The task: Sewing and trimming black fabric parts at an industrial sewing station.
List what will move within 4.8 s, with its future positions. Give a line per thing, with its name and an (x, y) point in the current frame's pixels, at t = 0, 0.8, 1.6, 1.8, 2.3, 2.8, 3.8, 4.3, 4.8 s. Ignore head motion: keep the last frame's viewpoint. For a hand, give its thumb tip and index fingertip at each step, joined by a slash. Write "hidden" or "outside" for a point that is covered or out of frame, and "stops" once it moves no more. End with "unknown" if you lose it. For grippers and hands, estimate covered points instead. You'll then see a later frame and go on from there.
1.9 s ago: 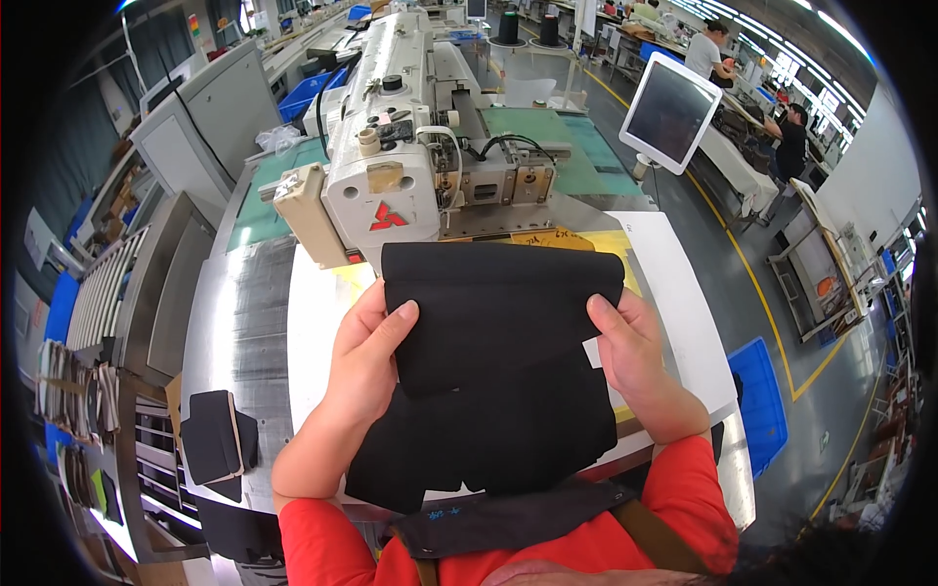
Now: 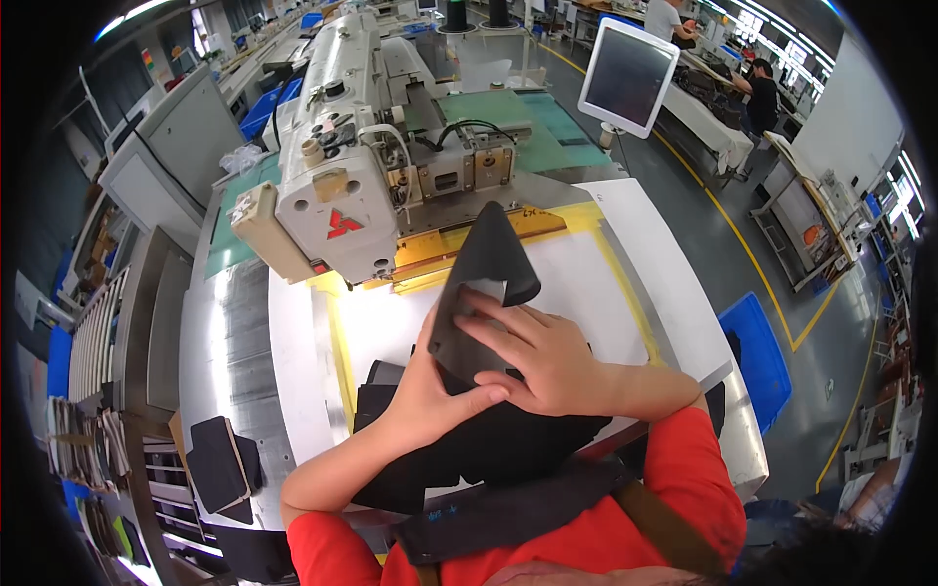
black fabric piece with gray backing: (487, 286) (455, 291) (444, 288) (458, 285) (504, 370) (473, 284) (520, 282) (465, 271) (445, 299)
left hand: (494, 385)/(462, 299) (414, 317)/(426, 303) (361, 298)/(364, 270) (383, 307)/(386, 269) (486, 405)/(498, 346) (395, 311)/(375, 291) (458, 318)/(449, 293) (384, 277)/(395, 258) (356, 272)/(360, 244)
right hand: (485, 373)/(469, 317) (536, 239)/(515, 210) (538, 263)/(518, 223) (537, 244)/(520, 222) (533, 379)/(500, 367) (540, 288)/(520, 222) (562, 233)/(553, 239) (562, 205)/(518, 212) (516, 259)/(497, 275)

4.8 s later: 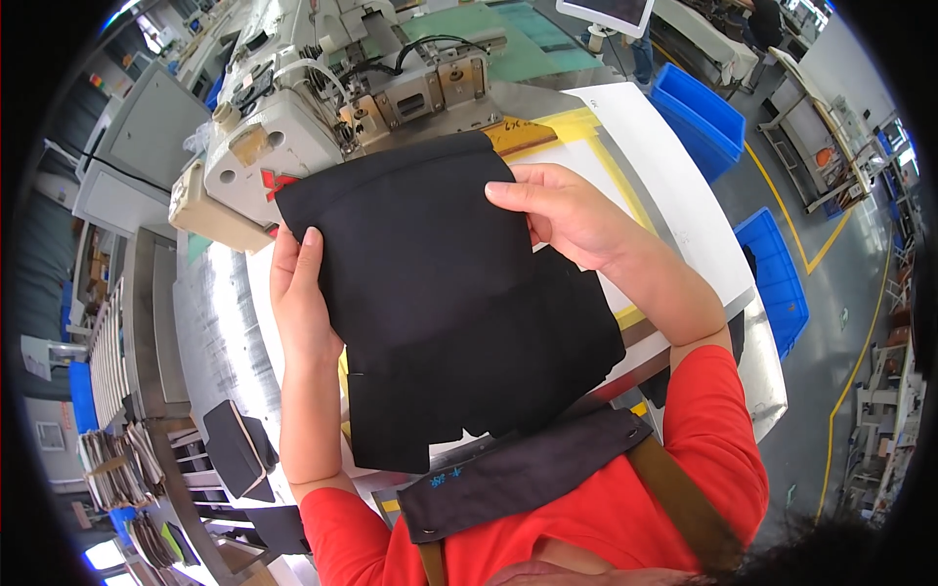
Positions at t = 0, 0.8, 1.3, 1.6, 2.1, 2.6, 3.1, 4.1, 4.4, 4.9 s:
black fabric piece with gray backing: (415, 242) (422, 233) (418, 235) (420, 235) (422, 224) (515, 301) (508, 335) (458, 262) (442, 240) (483, 235)
left hand: (314, 229)/(315, 197) (342, 252)/(313, 195) (349, 263)/(313, 197) (351, 268)/(313, 198) (329, 262)/(288, 197) (397, 300)/(370, 238) (459, 317)/(437, 249) (319, 251)/(343, 237) (310, 250)/(330, 230) (425, 265)/(430, 255)
right hand: (491, 185)/(472, 206) (506, 188)/(484, 165) (510, 188)/(489, 164) (511, 188)/(490, 160) (508, 179)/(490, 150) (491, 276)/(459, 257) (486, 304)/(454, 268) (553, 156)/(481, 114) (525, 169)/(481, 120) (511, 138)/(492, 115)

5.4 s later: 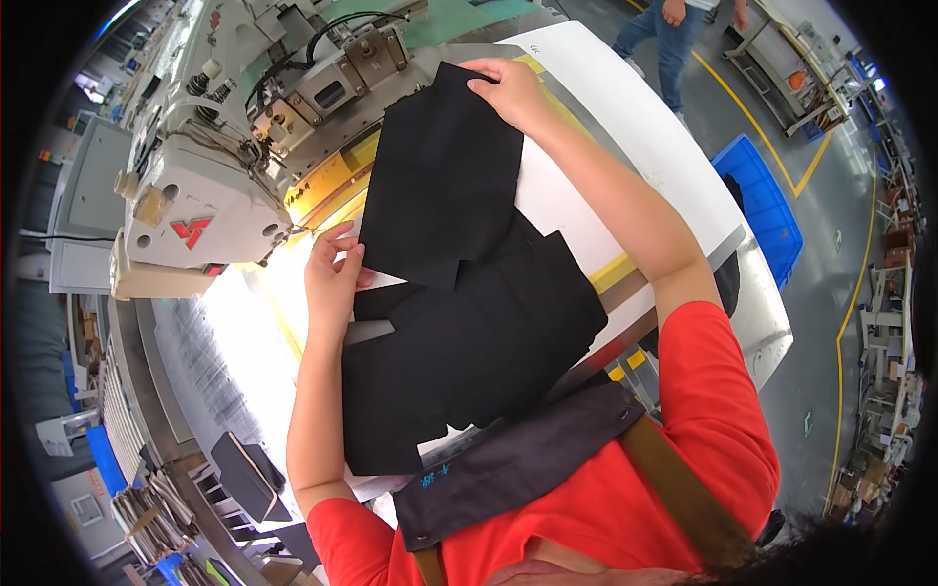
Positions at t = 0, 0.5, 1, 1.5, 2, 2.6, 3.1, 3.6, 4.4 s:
black fabric piece with gray backing: (443, 183) (440, 179) (437, 178) (412, 193) (404, 233) (420, 249) (423, 249) (419, 249) (410, 248)
thread snips on a black cord: hidden hidden hidden hidden hidden hidden hidden (533, 194) (542, 232)
left hand: (359, 245)/(352, 226) (358, 251)/(353, 225) (360, 253)/(359, 225) (385, 286)/(374, 237) (370, 262)/(375, 247) (385, 272)/(389, 254) (383, 268)/(389, 248) (374, 268)/(384, 246) (373, 266)/(382, 243)
right hand: (471, 81)/(462, 68) (468, 76)/(458, 64) (468, 69)/(457, 53) (449, 78)/(429, 51) (507, 44)/(510, 26) (626, 22)/(631, 23) outside outside (546, 229)/(524, 220)

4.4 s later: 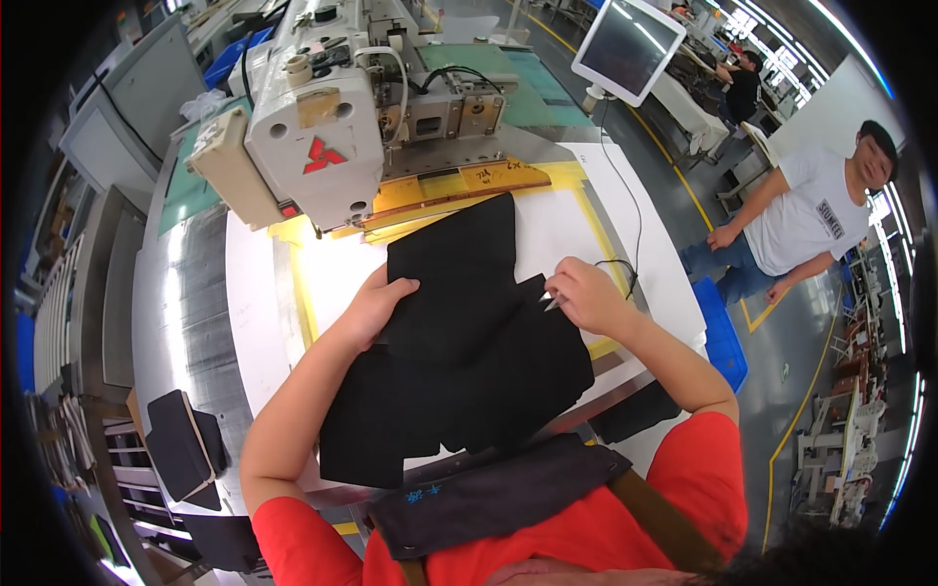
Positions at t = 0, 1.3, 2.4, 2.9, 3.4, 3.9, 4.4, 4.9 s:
black fabric piece with gray backing: (451, 278) (458, 293) (483, 259) (470, 260) stops
thread snips on a black cord: (555, 300) (536, 257) (557, 194) (465, 295) stops
left hand: (419, 280)/(424, 266) (401, 283)/(406, 268) (444, 307)/(443, 316) (447, 304)/(440, 321) (444, 302)/(447, 313) (443, 305)/(441, 312) stops
right hand: (559, 299)/(545, 287) (517, 276)/(498, 250) (539, 185)/(543, 180) (459, 316)/(468, 286) stops

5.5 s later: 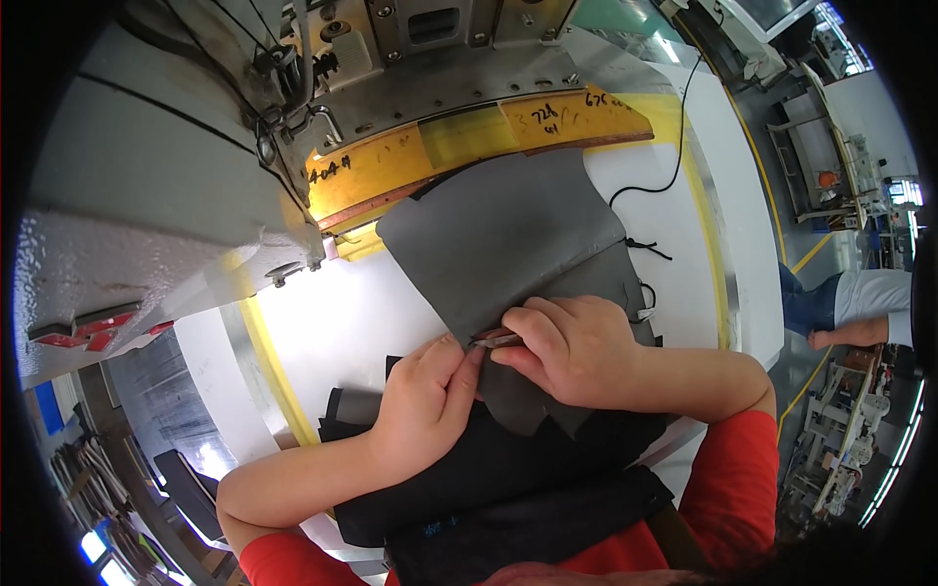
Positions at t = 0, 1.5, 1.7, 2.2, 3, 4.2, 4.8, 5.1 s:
black fabric piece with gray backing: (509, 268) (506, 272) (502, 271) (501, 273) (500, 271) (498, 272) (490, 279) (488, 280)
left hand: (476, 352)/(468, 363) (471, 350)/(455, 381) (474, 353)/(465, 372) (475, 353)/(463, 373) (474, 352)/(468, 365) (460, 354)/(470, 352) (471, 349)/(471, 348) (479, 347)/(478, 350)
right hand: (503, 354)/(513, 319) (509, 345)/(522, 310) (503, 343)/(520, 311) (504, 348)/(520, 315) (503, 343)/(518, 312) (516, 340)/(532, 307) (510, 347)/(525, 311) (511, 343)/(524, 309)

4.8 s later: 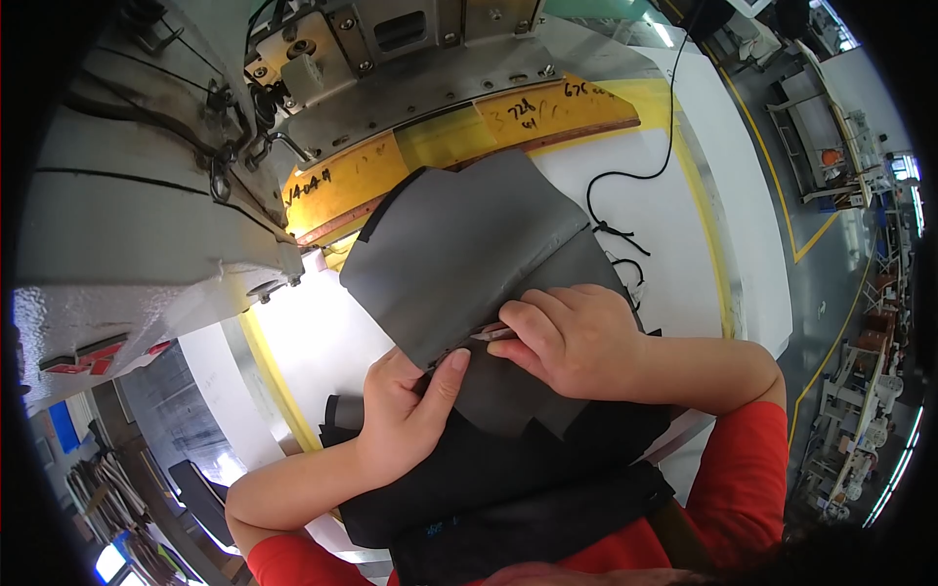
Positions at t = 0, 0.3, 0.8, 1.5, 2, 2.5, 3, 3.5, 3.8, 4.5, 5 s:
black fabric piece with gray backing: (476, 281) (475, 283) (474, 281) (464, 286) (464, 289) (465, 289) (462, 293) (458, 301) (457, 305) stops
left hand: (461, 352)/(462, 351) (468, 349)/(469, 352) (455, 353)/(459, 357) (464, 350)/(468, 338) (467, 350)/(470, 336) (459, 349)/(461, 335) (459, 351)/(460, 335) (465, 356)/(463, 338) (458, 351)/(453, 326) (460, 355)/(457, 331) (451, 359)/(447, 323)

